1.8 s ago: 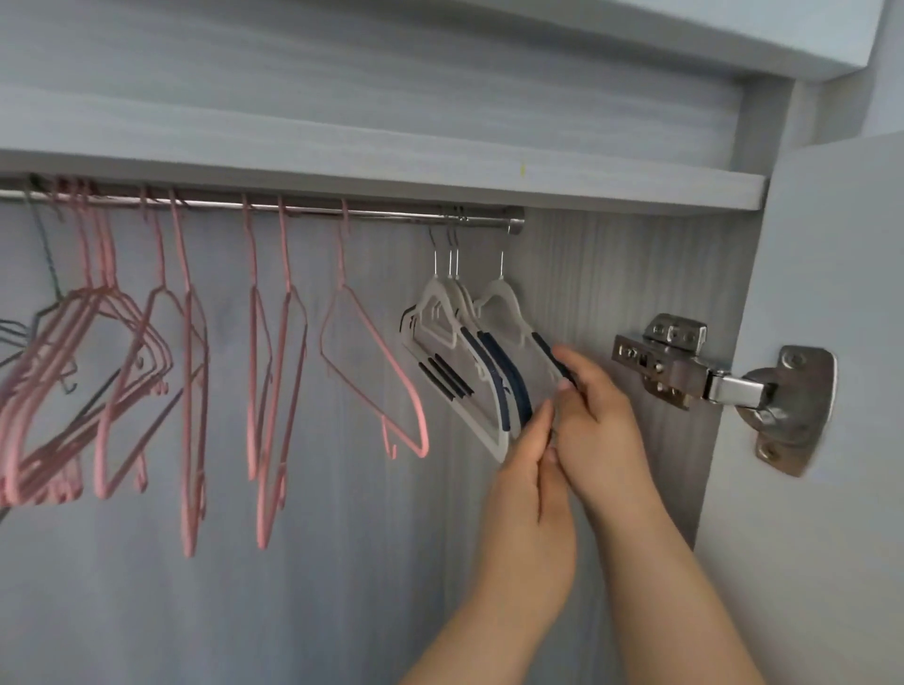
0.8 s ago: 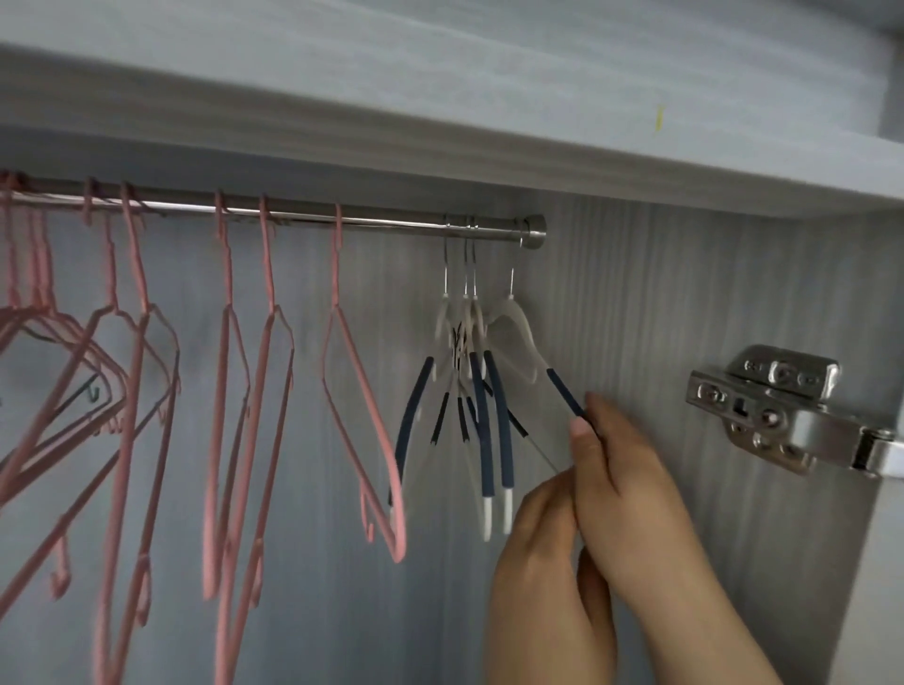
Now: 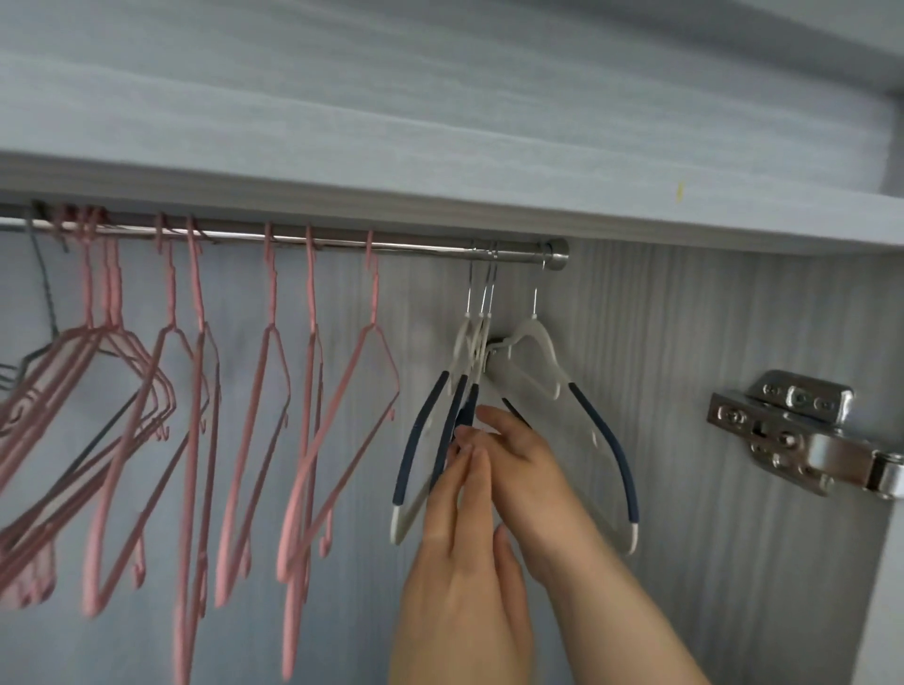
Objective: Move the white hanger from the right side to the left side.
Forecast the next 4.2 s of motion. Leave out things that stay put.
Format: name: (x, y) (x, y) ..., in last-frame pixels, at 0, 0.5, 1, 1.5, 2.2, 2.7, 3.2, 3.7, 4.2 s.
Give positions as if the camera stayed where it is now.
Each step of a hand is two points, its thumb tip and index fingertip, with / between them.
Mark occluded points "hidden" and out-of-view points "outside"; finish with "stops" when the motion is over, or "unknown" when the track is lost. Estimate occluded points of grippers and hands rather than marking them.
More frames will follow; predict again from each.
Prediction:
white hanger with navy grips: (476, 395) (495, 384) (479, 493) (497, 546) (400, 583) (369, 627) (429, 576) (517, 396) (501, 380)
white hanger with navy grips: (459, 403) (459, 403) (464, 409) (356, 401) (302, 458) stops
white hanger with navy grips: (438, 417) (438, 417) (438, 417) (331, 397) (266, 452) stops
left hand: (519, 538)/(519, 431) (526, 482)/(513, 402) (564, 398)/(509, 319) (418, 351)/(347, 332) (384, 513)/(378, 505) (328, 576)/(362, 571) (435, 507)/(453, 493) (545, 522)/(530, 435) (452, 548)/(444, 496)
right hand: (456, 431)/(456, 409) (501, 378)/(485, 401) (502, 526)/(481, 548) (524, 543)/(504, 558) (520, 594)/(524, 624) (439, 632)/(435, 597) outside/(405, 604) (538, 390)/(514, 410) (451, 351)/(458, 316)

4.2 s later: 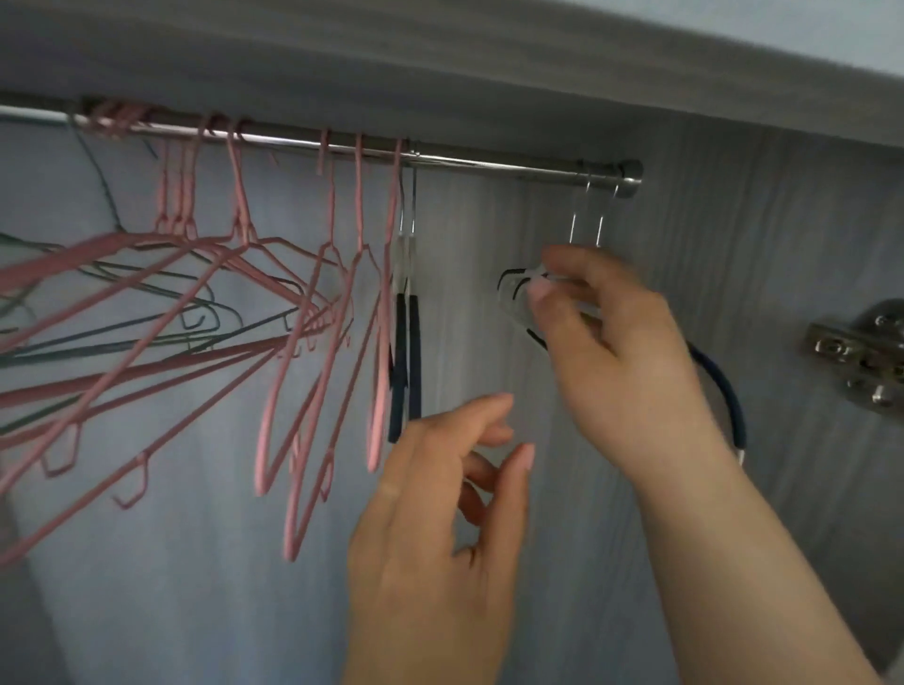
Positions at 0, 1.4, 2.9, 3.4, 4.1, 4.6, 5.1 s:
white hanger with navy grips: (572, 304) (607, 350) stops
white hanger with navy grips: (414, 332) (465, 509) (549, 507) (544, 339) (561, 351) stops
white hanger with navy grips: (398, 328) (398, 328) (398, 328) (398, 328) (424, 342) (382, 352) (467, 406)
left hand: (538, 452)/(539, 399) (456, 515)/(431, 450) (629, 681)/(587, 543) (646, 508)/(606, 398) (562, 558)/(517, 469) (490, 549)/(446, 472) (463, 534)/(439, 476)
right hand: (534, 263)/(535, 231) (537, 495)/(524, 506) (535, 449)/(527, 409) (558, 316)/(520, 286) (449, 314)/(423, 319) (396, 324)/(369, 353) (471, 388)/(459, 408)

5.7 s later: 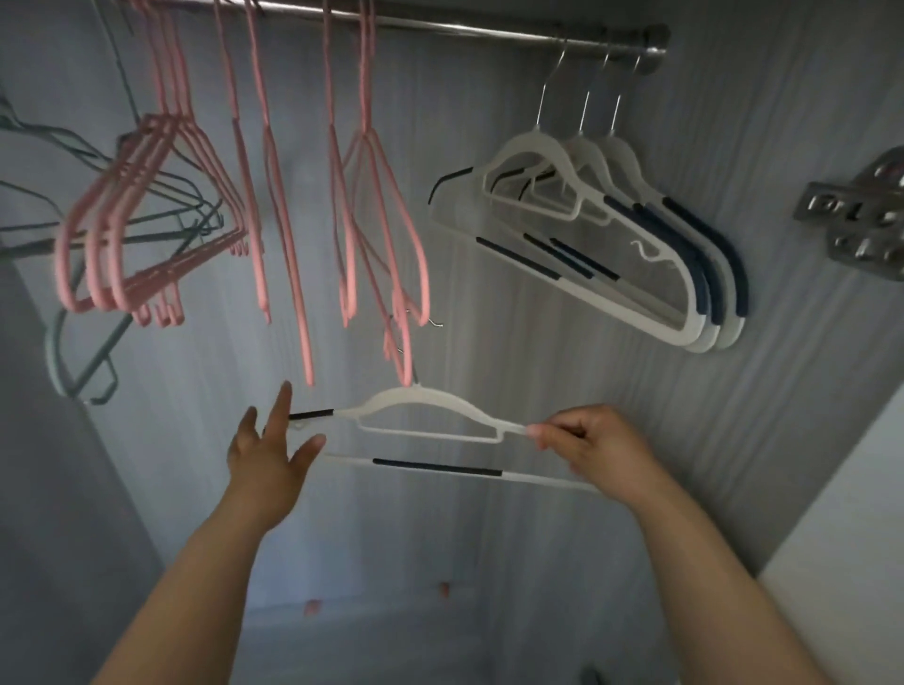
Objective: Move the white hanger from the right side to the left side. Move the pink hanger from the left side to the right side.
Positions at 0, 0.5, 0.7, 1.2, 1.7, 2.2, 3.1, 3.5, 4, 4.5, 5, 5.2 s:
white hanger with navy grips: (431, 435) (399, 493) (428, 487) (446, 422) (489, 319) (480, 198) (515, 219) stops
pink wire hanger: (393, 226) (393, 226) (393, 226) (393, 226) (393, 226) (393, 226) (320, 204) (361, 172) (361, 111) (351, 156) (397, 340) (399, 404)
left hand: (318, 431)/(287, 385) (294, 506)/(296, 527) (407, 550)/(420, 490) (471, 522)/(432, 458) (574, 466)/(486, 366) (509, 315)/(496, 227) (357, 363)/(304, 258) (348, 342)/(319, 236) (382, 296)/(349, 218) (379, 203)/(411, 199) (321, 365)/(343, 346) (239, 426)/(279, 423)
right hand: (521, 428)/(535, 457) (471, 439)/(491, 412) (383, 453)/(447, 407) (437, 411)/(467, 352) (499, 336)/(477, 290) (496, 201)/(481, 207) (272, 205)/(310, 196) (376, 169)/(351, 177) (361, 87)/(348, 93) (342, 87)/(334, 113) (423, 356)/(411, 345) (500, 426)/(524, 390)

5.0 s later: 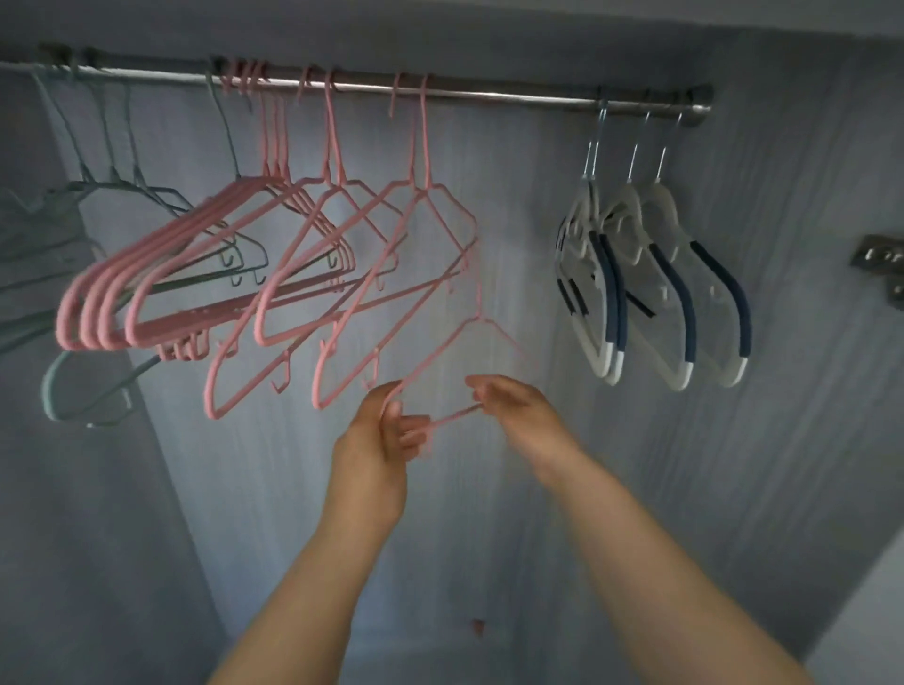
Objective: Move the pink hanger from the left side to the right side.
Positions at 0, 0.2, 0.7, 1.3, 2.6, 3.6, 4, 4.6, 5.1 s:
pink wire hanger: (459, 374) (456, 435) (416, 495) (540, 419) (512, 257) (500, 286) stops
pink wire hanger: (395, 290) (395, 290) (395, 290) (395, 290) (395, 290) (477, 277) (482, 293) stops
pink wire hanger: (353, 266) (353, 266) (353, 266) (353, 266) (353, 266) (353, 266) (353, 266) (354, 201) (346, 203)
left hand: (392, 397)/(410, 379) (318, 450)/(352, 449) (234, 518)/(246, 516) (556, 549)/(528, 455) (395, 381)/(352, 314) (465, 356)/(458, 308) (376, 371)/(338, 289) (323, 208)/(344, 215) (313, 184)/(343, 188)
right hand: (479, 389)/(467, 378) (549, 459)/(572, 423) (563, 461)/(581, 491) (550, 490)/(530, 475) (542, 301)/(516, 289) (493, 493)/(470, 413) (396, 482)/(389, 407) (275, 479)/(316, 361) (371, 505)/(379, 456)

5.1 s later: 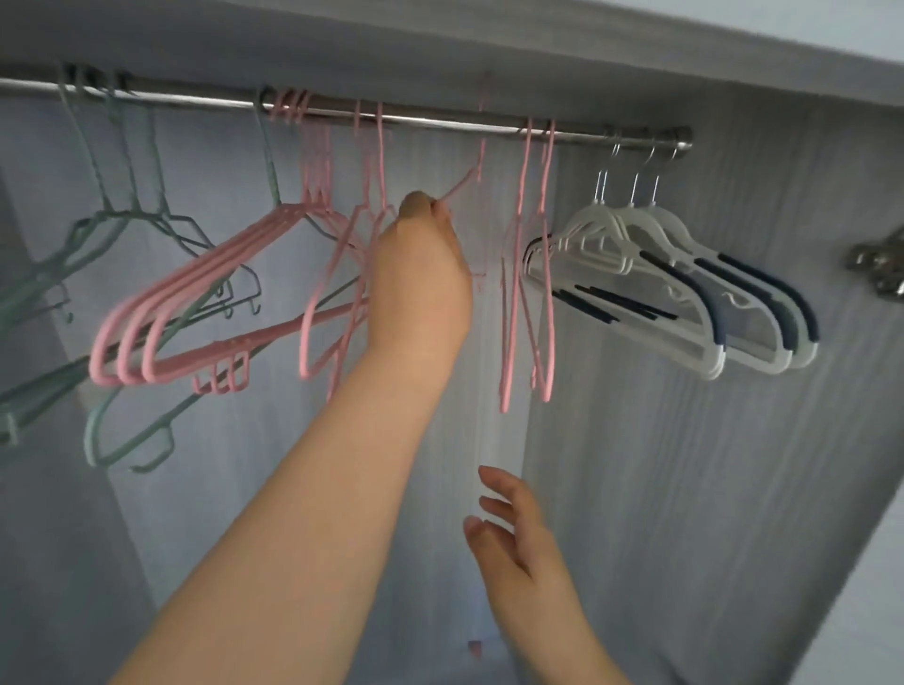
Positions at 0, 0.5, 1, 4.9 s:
pink wire hanger: (452, 226) (468, 431) (406, 510) (418, 311)
pink wire hanger: (332, 290) (332, 290) (332, 290) (379, 231)
left hand: (415, 209)/(431, 212) (391, 447)/(424, 453) (207, 546)/(243, 550) (313, 255)/(329, 218)
right hand: (470, 516)/(474, 467) (494, 483)/(503, 434) (546, 472)/(561, 493) (330, 503)/(304, 407)

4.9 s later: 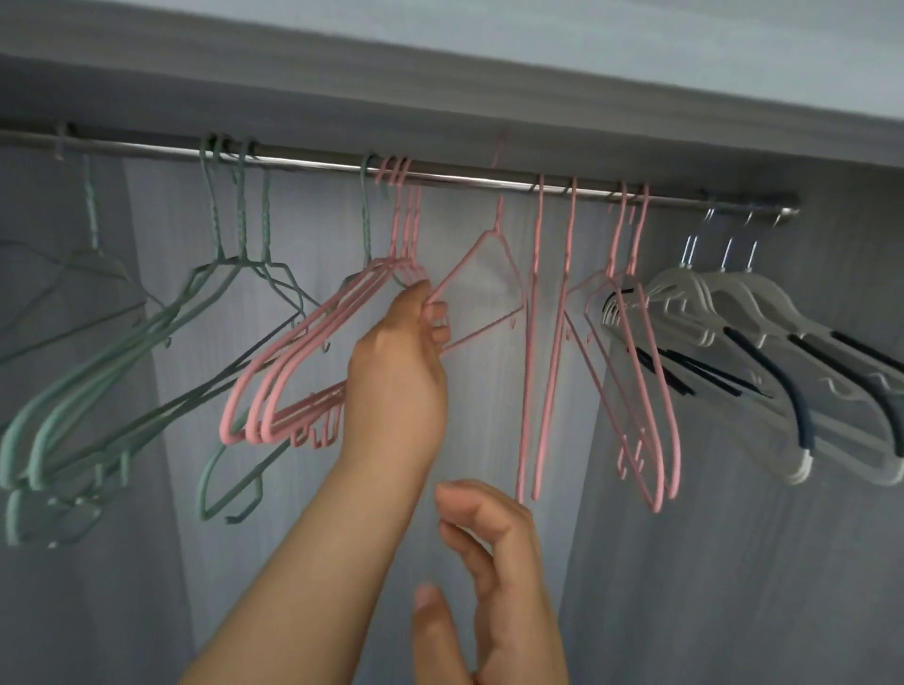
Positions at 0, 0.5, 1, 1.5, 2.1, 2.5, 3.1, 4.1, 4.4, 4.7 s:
pink wire hanger: (473, 297) (485, 305) (474, 348) (414, 573) (471, 560) (468, 522) (464, 354) (389, 375) stops
bunch of pink hangers with one green hanger: (325, 353) (325, 353) (325, 353) (325, 353) (325, 353) (325, 353) (325, 353) (344, 312) (290, 315) (222, 324)
left hand: (407, 316)/(422, 279) (400, 311)/(420, 287) (411, 323)/(446, 324) (255, 589)/(303, 590) (358, 683)/(334, 612) outside/(511, 658) (476, 577)/(433, 422) (311, 366)/(336, 312) (221, 368)/(245, 313) (176, 373)/(191, 313)
right hand: (417, 599)/(406, 494) (407, 613)/(409, 537) (466, 648)/(454, 604) (538, 537)/(572, 501) (528, 582)/(496, 586) (465, 574)/(441, 538) (472, 360)/(456, 326) (331, 354)/(289, 345) (269, 354)/(250, 362) (238, 350)/(191, 348)

